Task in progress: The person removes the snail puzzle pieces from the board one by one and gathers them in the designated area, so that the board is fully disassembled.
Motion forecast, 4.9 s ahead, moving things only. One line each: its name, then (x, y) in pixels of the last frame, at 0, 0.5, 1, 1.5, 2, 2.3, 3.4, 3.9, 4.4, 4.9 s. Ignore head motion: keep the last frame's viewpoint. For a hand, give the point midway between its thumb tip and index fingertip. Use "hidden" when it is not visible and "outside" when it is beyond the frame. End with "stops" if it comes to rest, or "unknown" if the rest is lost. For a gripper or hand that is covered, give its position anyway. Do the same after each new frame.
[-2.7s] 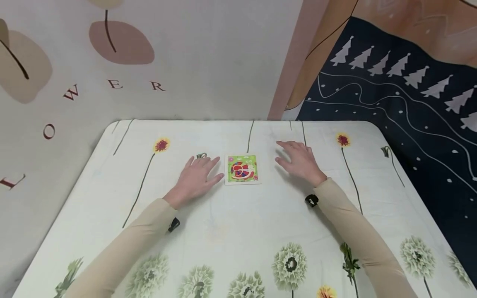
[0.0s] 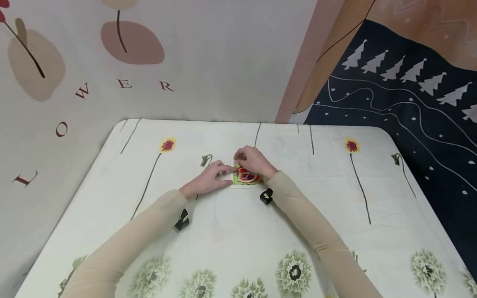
green puzzle piece with pink flower: (238, 163) (237, 163) (237, 163) (238, 162) (238, 161) (239, 161) (250, 159) (268, 155) (281, 158) (291, 161)
right hand: (228, 161) (229, 161) (230, 161) (231, 160) (230, 160) (232, 159) (247, 154) (263, 150) (276, 152) (286, 156)

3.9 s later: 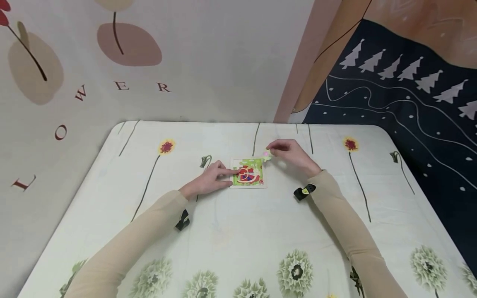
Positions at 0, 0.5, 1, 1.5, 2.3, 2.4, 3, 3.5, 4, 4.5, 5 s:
green puzzle piece with pink flower: (268, 156) (280, 158) (290, 161) (302, 162) (309, 163) stops
left hand: (229, 179) (229, 178) (229, 178) (229, 178) (229, 178) (229, 178) (230, 178) (237, 176) stops
right hand: (263, 150) (275, 152) (286, 155) (296, 156) (302, 156) (302, 156) (300, 155) (290, 155) (276, 155) (260, 156) (246, 159)

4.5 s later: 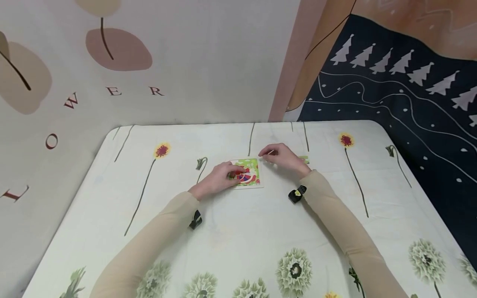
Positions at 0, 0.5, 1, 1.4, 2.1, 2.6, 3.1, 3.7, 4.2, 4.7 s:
green puzzle piece with red tab: (244, 162) (244, 162) (242, 163) (242, 163) (243, 162) (248, 159) (268, 156) (292, 159) (306, 160) (317, 157)
right hand: (255, 156) (241, 159) (232, 162) (234, 162) (237, 158) (243, 154) (264, 151) (289, 155) (305, 156) (315, 153)

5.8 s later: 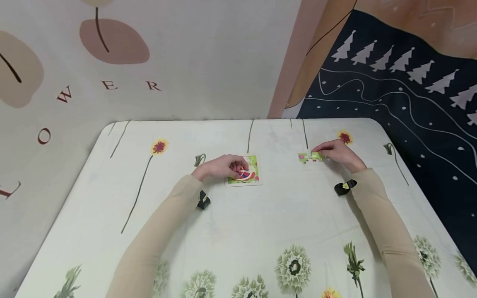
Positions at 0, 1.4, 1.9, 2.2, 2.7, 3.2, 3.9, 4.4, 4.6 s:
light green corner puzzle piece: (253, 161) (253, 161) (253, 161) (253, 161) (253, 161) (253, 161) (270, 159) (297, 158) (305, 157)
right hand: (310, 151) (287, 154) (253, 159) (242, 159) (244, 161) (246, 160) (264, 152) (291, 153) (300, 152)

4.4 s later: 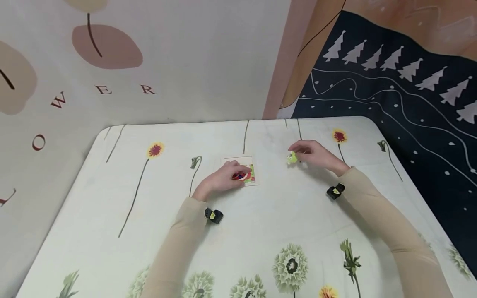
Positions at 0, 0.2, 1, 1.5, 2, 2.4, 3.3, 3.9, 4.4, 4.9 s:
light green corner puzzle piece: (292, 157) (300, 157) (317, 153) (324, 154) stops
left hand: (241, 178) (242, 178) (241, 178) (241, 178) (241, 179) (241, 179) (236, 172) (229, 174) (232, 178) (236, 178)
right hand: (287, 153) (295, 151) (311, 148) (317, 149) (317, 151) (317, 151) (318, 147) (306, 148) (296, 152) (267, 160)

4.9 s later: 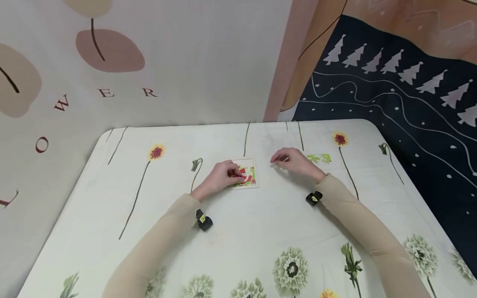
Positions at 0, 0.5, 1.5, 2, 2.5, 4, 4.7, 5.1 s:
green, white and red puzzle piece: (250, 171) (250, 171) (251, 171) (251, 171) (250, 170) (286, 163) (303, 163) (312, 162)
left hand: (236, 180) (238, 178) (239, 178) (238, 178) (239, 178) (237, 178) (228, 178) (222, 178)
right hand: (267, 162) (249, 170) (248, 170) (248, 169) (246, 167) (284, 158) (302, 158) (311, 158)

